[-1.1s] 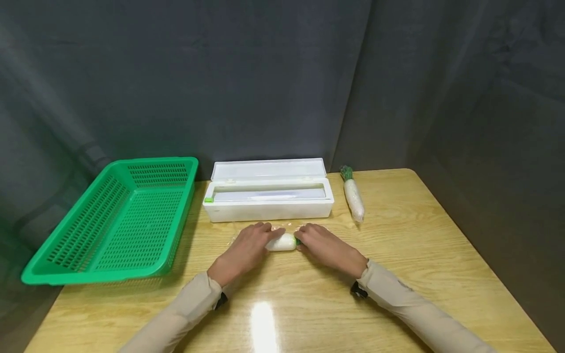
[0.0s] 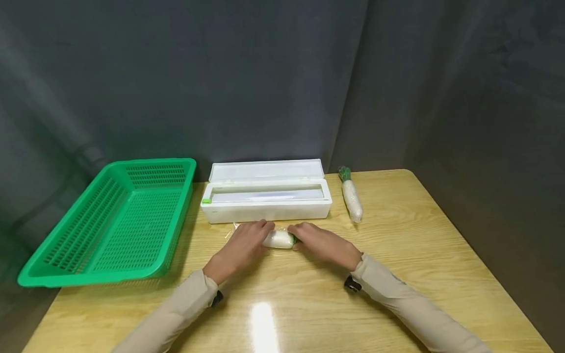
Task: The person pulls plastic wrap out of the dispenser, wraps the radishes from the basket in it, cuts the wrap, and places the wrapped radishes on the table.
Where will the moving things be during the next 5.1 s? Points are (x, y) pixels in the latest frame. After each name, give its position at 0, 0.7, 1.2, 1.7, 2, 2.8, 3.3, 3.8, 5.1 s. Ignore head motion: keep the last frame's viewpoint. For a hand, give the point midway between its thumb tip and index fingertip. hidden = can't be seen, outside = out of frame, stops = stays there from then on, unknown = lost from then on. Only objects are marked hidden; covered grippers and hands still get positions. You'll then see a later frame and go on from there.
left hand: (273, 242) (274, 242) (277, 242) (274, 238) (275, 243) (277, 241) (276, 242) (240, 242) (256, 242)
right hand: (296, 247) (286, 245) (289, 248) (285, 238) (286, 247) (325, 241) (312, 237) (308, 241) (295, 246)

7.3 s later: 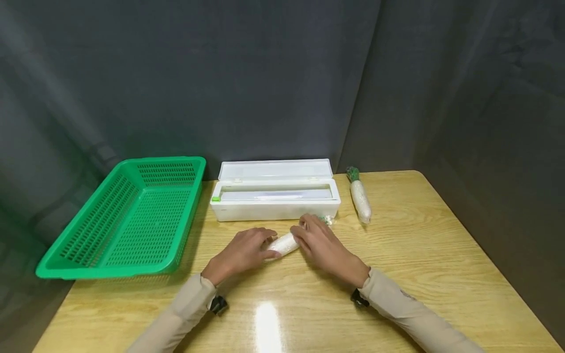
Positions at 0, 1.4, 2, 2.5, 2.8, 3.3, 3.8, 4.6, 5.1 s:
white radish with green leaves in plastic wrap: (288, 242) (298, 238) (334, 207) (369, 189) (381, 189) (380, 197) (379, 200) (380, 199) hidden
left hand: (281, 248) (226, 201) stops
right hand: (297, 238) (301, 240) (333, 208) (368, 186) (381, 188) (384, 197) (383, 199) (384, 194) unknown

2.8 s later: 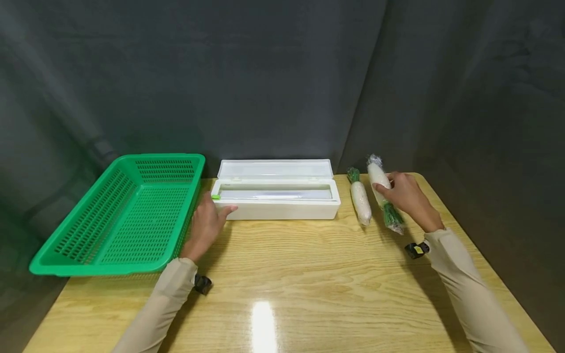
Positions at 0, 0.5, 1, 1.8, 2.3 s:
right hand: (383, 189) (387, 198) (385, 200) (386, 195) unknown

